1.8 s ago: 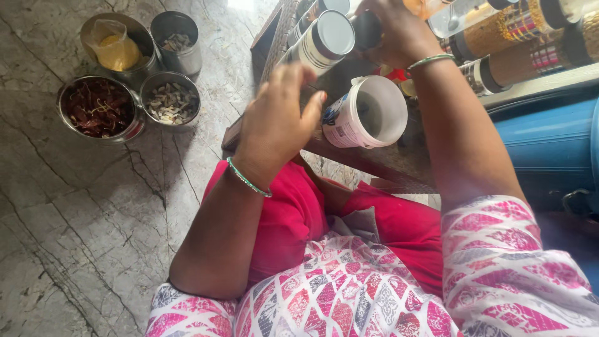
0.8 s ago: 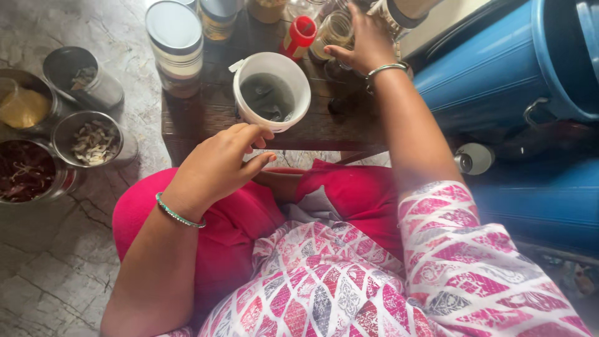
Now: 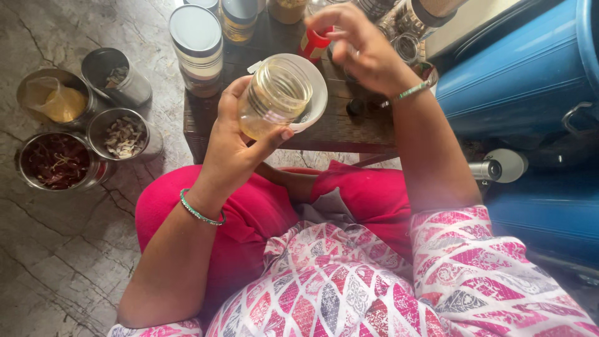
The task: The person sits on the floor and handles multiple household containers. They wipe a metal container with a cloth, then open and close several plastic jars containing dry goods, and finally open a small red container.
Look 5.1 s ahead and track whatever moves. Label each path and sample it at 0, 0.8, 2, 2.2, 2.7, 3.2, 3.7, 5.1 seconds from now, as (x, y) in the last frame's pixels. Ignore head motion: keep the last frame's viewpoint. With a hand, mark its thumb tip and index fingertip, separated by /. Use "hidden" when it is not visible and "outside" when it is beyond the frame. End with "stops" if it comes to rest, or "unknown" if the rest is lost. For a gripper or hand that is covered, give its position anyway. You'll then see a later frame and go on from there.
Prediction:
yellow-tinted clear ribbed jar: (274, 96) (265, 90) (324, 152) (324, 155) (331, 156) (327, 160) (283, 115) hidden
grey screw lid: hidden (357, 78) (347, 150) (348, 151) (354, 157) (351, 164) (314, 110) hidden
left hand: (289, 132)/(256, 76) (281, 131)/(239, 71) (328, 181)/(325, 131) (330, 184)/(321, 135) (328, 184)/(328, 135) (330, 187)/(323, 133) (290, 149)/(252, 82) (264, 160)/(241, 128)
right hand: (332, 54)/(324, 19) (345, 97)/(355, 59) (360, 152)/(352, 148) (375, 166)/(354, 141) (361, 152)/(343, 147) (347, 180)/(349, 141) (316, 135)/(306, 81) (189, 55)/outside

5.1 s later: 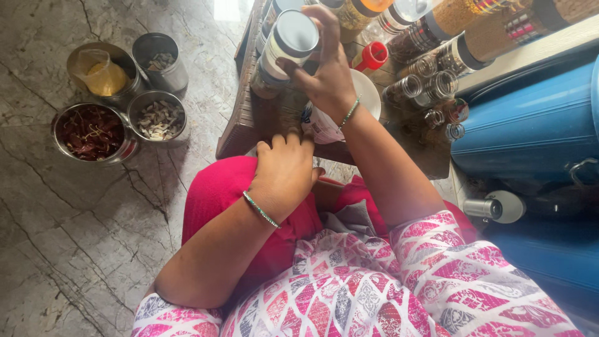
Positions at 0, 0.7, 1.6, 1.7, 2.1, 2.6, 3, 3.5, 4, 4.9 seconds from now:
grey-lidded jar of white powder: (289, 45) hidden hidden hidden hidden hidden hidden hidden hidden outside
grey-lidded jar of brown spice: (267, 82) (267, 82) (277, 66) (291, 61) (372, 59) (341, 51) (332, 44) stops
empty clear ribbed jar: (437, 88) (437, 88) (437, 88) (437, 88) (437, 88) (437, 88) (450, 96) (440, 95) (407, 135) (411, 120)
left hand: (318, 172)/(304, 137) (323, 174)/(311, 131) (300, 85)/(285, 38) (315, 85)/(305, 38) (386, 90)/(381, 31) (368, 96)/(373, 58) (403, 146)/(425, 115) (391, 220)/(416, 206) (412, 169)/(410, 130) (414, 154)/(402, 100)
right hand: (282, 61)/(314, 10) outside/(361, 9) (333, 110)/(345, 71) (366, 92)/(383, 53) (378, 91)/(412, 36) (353, 65)/(373, 24) (465, 97)/(478, 82) (470, 108)/(476, 104) (471, 171)/(482, 154) (461, 112)/(490, 86)

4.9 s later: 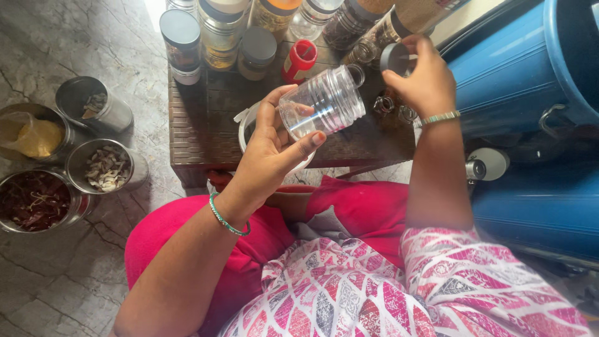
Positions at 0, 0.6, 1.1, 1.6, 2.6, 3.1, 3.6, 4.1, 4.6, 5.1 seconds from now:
empty clear ribbed jar: (321, 105) (397, 148) (381, 154) (379, 164) (292, 80) (218, 33) (240, 35) stops
grey screw lid: (398, 60) (366, 134) (361, 132) (367, 139) (342, 36) (249, 7) hidden hidden hidden hidden
white plastic tub: (267, 137) (267, 137) (267, 137) (267, 137) (267, 137) (267, 137) (267, 137) (267, 137) (251, 107) (244, 105)
left hand: (316, 140)/(295, 90) (329, 168)/(313, 113) (338, 166)/(334, 121) (336, 171)/(327, 118) (271, 146)/(254, 103) (250, 128)/(231, 95) (269, 131)/(263, 103) (319, 191)/(330, 157) (305, 186)/(299, 133) (302, 180)/(288, 127)
right hand: (386, 79)/(405, 45) (372, 159)/(367, 108) (378, 119)/(361, 140) (376, 138)/(349, 121) (326, 69)/(348, 14) (243, 35)/outside (331, 61)/(343, 24) (426, 90)/(439, 77) (301, 108)/(313, 66) (288, 79)/(309, 53)

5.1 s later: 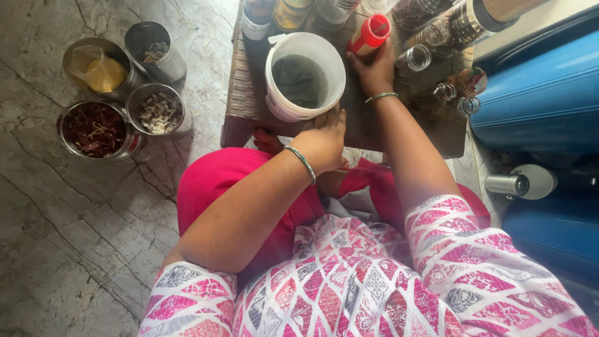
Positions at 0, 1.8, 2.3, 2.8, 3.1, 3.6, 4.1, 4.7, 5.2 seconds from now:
red spice bottle: (369, 36) (385, 111) stops
narrow clear plastic jar: (413, 60) (410, 65) (412, 98) (408, 144) (423, 127) (447, 134) stops
light blue canister: hidden hidden hidden (480, 237) (480, 237) (480, 237) (458, 239) (554, 219) (499, 205)
left hand: (344, 165)/(342, 108) (371, 150)/(388, 97) (397, 130)/(391, 70) (395, 162)/(400, 121) (407, 139)/(423, 106) (402, 141)/(434, 99) (473, 230)/(510, 203) (514, 167)/(484, 173) (518, 173)/(485, 181)
right hand: (347, 55)/(377, 29) (416, 66)/(416, 44) (409, 123)/(423, 72) (513, 168)/(517, 165) (504, 212)/(514, 204) (459, 212)/(464, 208) (414, 232)/(448, 229) (479, 245)/(554, 224) (404, 229)/(426, 236)

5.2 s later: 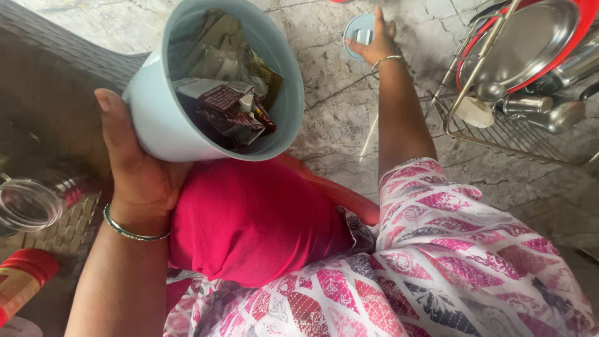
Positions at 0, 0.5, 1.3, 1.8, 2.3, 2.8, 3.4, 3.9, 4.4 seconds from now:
light blue canister: (215, 84) (153, 85) (133, 274) outside outside outside outside outside outside
light blue canister lid: (361, 36) (289, 66) (192, 217) outside outside (116, 316) outside hidden hidden
left hand: (94, 92)/(182, 58) (64, 122)/(125, 73) (67, 289)/(115, 193) (71, 279)/(126, 216) (106, 293)/(140, 205) (141, 268)/(97, 269) (153, 306)/(120, 259) (156, 302)/(124, 253) (95, 268)/(79, 221)
right hand: (346, 43)/(377, 5) (289, 94)/(300, 46) (234, 284)/(140, 212) outside/(42, 311) outside (196, 210)/(73, 194) outside outside (321, 43)/outside

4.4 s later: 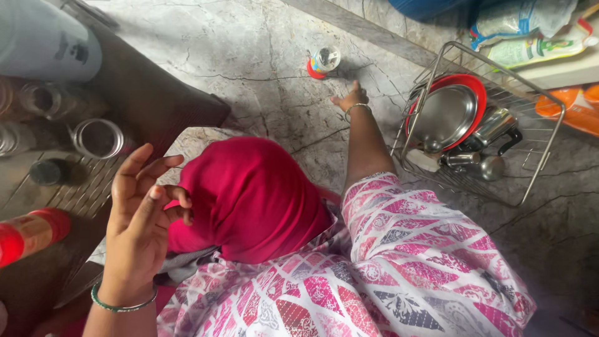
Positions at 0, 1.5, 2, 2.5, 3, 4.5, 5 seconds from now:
small jar with colourful label: (325, 61) (291, 144) (284, 144) (187, 190) (160, 231) (228, 180) (219, 71)
red round lid: (314, 71) (341, 85) (318, 101) (213, 93) hidden hidden hidden
left hand: (158, 189)/(152, 150) (312, 162)/(285, 101) (304, 164)/(275, 95) (222, 212)/(175, 163) (194, 251)/(137, 211) (260, 196)/(197, 154) (219, 244)/(200, 210)
right hand: (325, 98)/(353, 73) (313, 104)/(331, 79) (300, 127)/(298, 114) (292, 120)/(293, 114) (270, 109)/(268, 101) (267, 206)/(218, 147) (236, 85)/outside

